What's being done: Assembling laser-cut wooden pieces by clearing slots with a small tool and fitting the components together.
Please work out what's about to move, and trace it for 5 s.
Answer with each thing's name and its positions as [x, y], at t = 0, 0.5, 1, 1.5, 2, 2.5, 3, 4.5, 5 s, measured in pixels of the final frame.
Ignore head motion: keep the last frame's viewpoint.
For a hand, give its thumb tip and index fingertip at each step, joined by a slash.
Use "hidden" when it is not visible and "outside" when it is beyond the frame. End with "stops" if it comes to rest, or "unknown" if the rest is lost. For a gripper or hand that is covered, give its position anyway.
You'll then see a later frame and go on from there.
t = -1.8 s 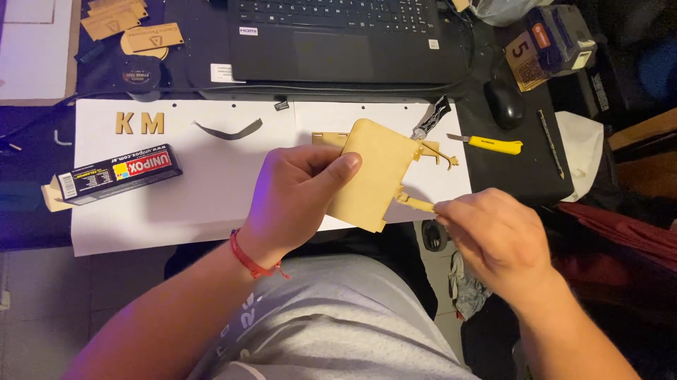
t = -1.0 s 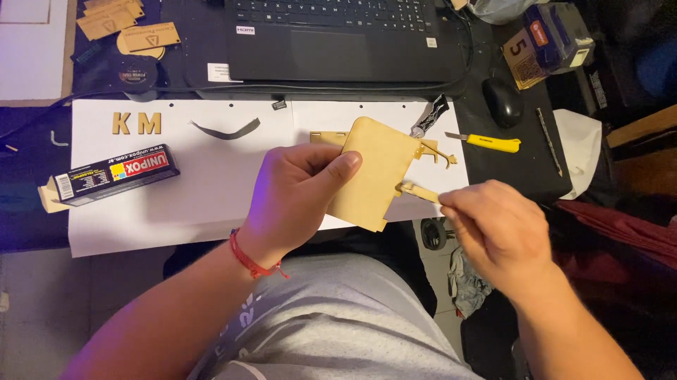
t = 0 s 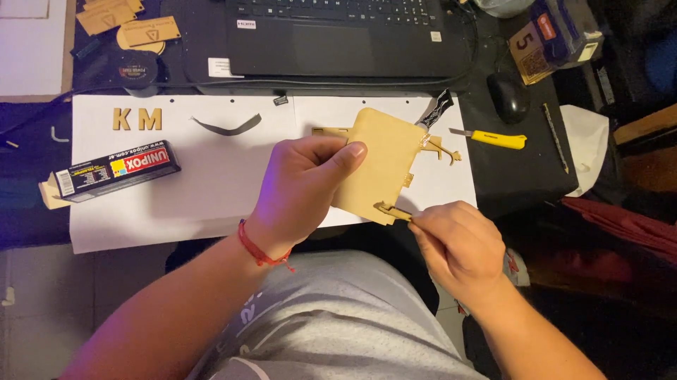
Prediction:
rounded wooden panel with three tabs: [379, 165] [377, 164] [378, 165] [378, 167] [381, 167] [380, 172] [390, 188] [404, 177] [406, 189]
small wooden applicator stick: [397, 212] [389, 218] [401, 227] [423, 214] [405, 228] [422, 205] [408, 217] [441, 228] [433, 233]
left hand: [359, 147]/[322, 182] [354, 144]/[363, 159] [358, 148]/[347, 181] [361, 148]/[338, 189] [362, 149]/[341, 189] [360, 152]/[360, 180] [367, 167]/[372, 190] [384, 162]/[377, 186] [388, 163]/[400, 182]
right hand: [416, 227]/[416, 221] [417, 219]/[409, 220] [425, 239]/[421, 231] [445, 227]/[444, 219] [433, 234]/[431, 225] [447, 217]/[444, 213] [422, 227]/[420, 224] [469, 239]/[467, 234] [447, 234]/[449, 234]

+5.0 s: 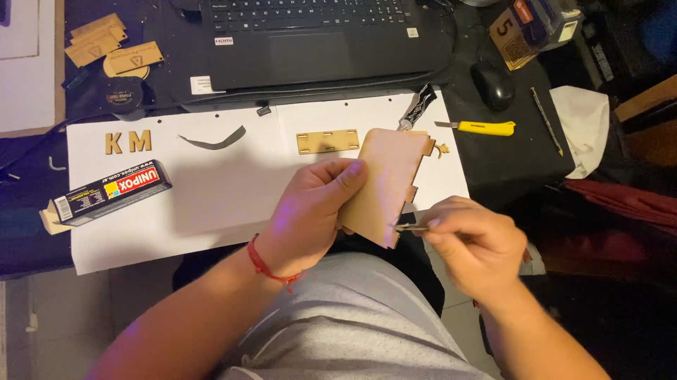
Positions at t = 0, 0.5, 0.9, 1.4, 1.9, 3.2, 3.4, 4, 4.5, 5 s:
rounded wooden panel with three tabs: [384, 186] [389, 197] [390, 198] [392, 188] [397, 193] [400, 210] [400, 206] [400, 195] [401, 202] [396, 195]
small wooden applicator stick: [414, 227] [421, 225] [421, 229] [426, 221] [429, 231] [419, 247] [437, 243] [444, 236] [415, 243] [427, 242]
left hand: [363, 162]/[378, 179] [373, 175]/[386, 195] [371, 175]/[378, 207] [371, 172]/[354, 209] [370, 172]/[374, 194] [383, 185]/[396, 216] [379, 183]/[388, 204] [373, 172]/[383, 190] [383, 180]/[398, 215] [372, 176]/[387, 187]
right hand: [427, 227]/[429, 227] [439, 224]/[433, 233] [436, 229]/[440, 232] [457, 227]/[453, 222] [445, 228]/[444, 227] [428, 251]/[430, 245] [442, 248]/[447, 241] [458, 236]/[459, 231] [417, 253]/[425, 244] [436, 249]/[435, 246]

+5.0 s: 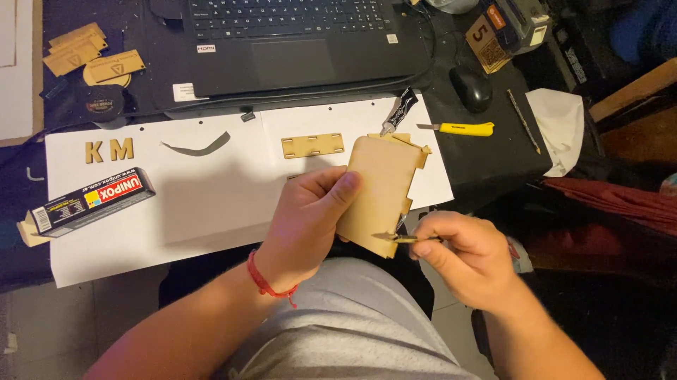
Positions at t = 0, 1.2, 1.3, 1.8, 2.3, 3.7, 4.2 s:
rounded wooden panel with three tabs: [380, 194] [384, 212] [385, 213] [386, 216] [379, 213] [391, 219] [396, 217]
small wooden applicator stick: [411, 240] [423, 196] [426, 188] [418, 188] [423, 200] [448, 214] [452, 202]
left hand: [356, 176]/[371, 187] [373, 185]/[384, 208] [372, 184]/[384, 207] [375, 187]/[385, 211] [372, 184]/[385, 208] [380, 190]/[393, 207] [379, 191]/[388, 209]
right hand: [421, 246]/[419, 243] [422, 198]/[434, 205] [427, 196]/[436, 202] [428, 206]/[431, 196] [434, 218]/[433, 210] [468, 211]/[466, 213] [461, 211]/[461, 209]

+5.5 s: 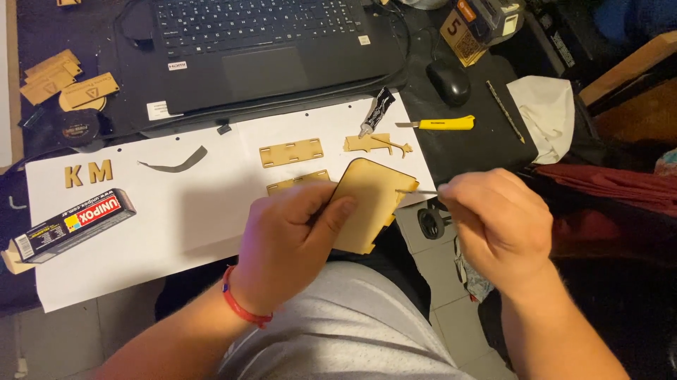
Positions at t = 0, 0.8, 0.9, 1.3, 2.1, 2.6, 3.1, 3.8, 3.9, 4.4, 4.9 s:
rounded wooden panel with three tabs: [365, 205] [368, 214] [369, 216] [373, 222] [372, 241] [337, 204] [339, 212] [341, 210] [341, 209] [334, 211] [328, 216]
small wooden applicator stick: [419, 191] [423, 221] [425, 221] [411, 226] [421, 212] [424, 207] [390, 187] [402, 208] [416, 204] [441, 139] [469, 151]
left hand: [345, 200]/[315, 230] [350, 189]/[360, 205] [355, 190]/[366, 206] [363, 198]/[382, 219] [356, 214]/[373, 240] [313, 194]/[302, 222] [319, 201]/[287, 235] [320, 200]/[292, 229] [319, 199]/[298, 227] [316, 191]/[322, 207] [314, 234]/[312, 251]
right hand: [451, 191]/[445, 195] [426, 218]/[430, 219] [425, 218]/[429, 221] [425, 226]/[426, 224] [431, 213]/[435, 211] [446, 208]/[448, 207] [417, 186]/[414, 187] [433, 202]/[423, 201] [441, 199]/[435, 198] [461, 152]/[459, 150] [492, 163]/[481, 156]

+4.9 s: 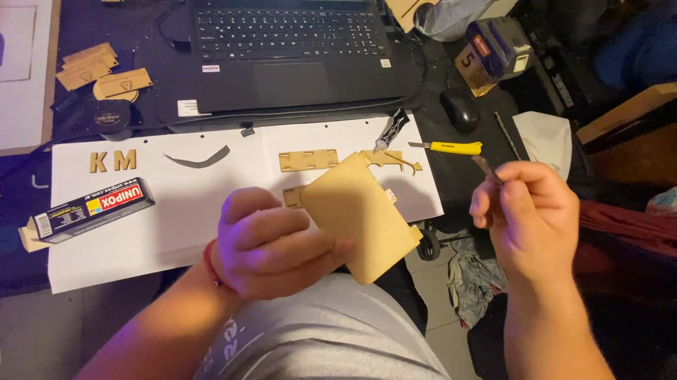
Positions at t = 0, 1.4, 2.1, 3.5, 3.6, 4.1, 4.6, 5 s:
rounded wooden panel with three tabs: [359, 217] [208, 184] [235, 185] [229, 190] [228, 189] [233, 188] stops
small wooden applicator stick: [488, 171] [368, 172] [364, 163] hidden hidden hidden [363, 150] [363, 150]
slotted rectangular wooden strip: [309, 159] [309, 159] [309, 159] [309, 159] [306, 160] [306, 162] [329, 181] [318, 194]
left hand: [345, 233]/[342, 249] [180, 195]/[183, 201] [210, 182]/[215, 179] [207, 182]/[209, 177] [208, 181]/[210, 177] [210, 177]/[214, 174] stops
right hand: [509, 184]/[498, 177] [387, 177]/[376, 174] [386, 175]/[376, 162] [322, 165]/[316, 149] [314, 168]/[308, 151] [314, 164]/[315, 156] [332, 193]/[342, 183] [308, 212]/[303, 184]

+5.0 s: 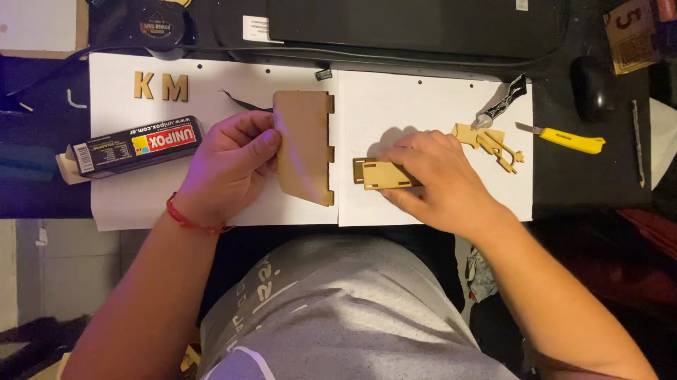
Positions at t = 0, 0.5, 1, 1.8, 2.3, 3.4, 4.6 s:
rounded wooden panel with three tabs: [303, 147] [305, 148] [305, 149] [298, 149] [300, 149] [356, 150] [406, 153]
left hand: [279, 130]/[285, 126] [277, 134]/[280, 129] [279, 131]/[285, 128] [271, 139]/[276, 125] [273, 141]/[279, 127] [328, 142]/[333, 133] [380, 145]/[367, 149]
right hand: [381, 193]/[382, 159] [370, 194]/[376, 156] [370, 197]/[374, 157] [423, 186]/[408, 143] [410, 188]/[406, 163] [490, 151]/[482, 150] [451, 152]/[451, 152]

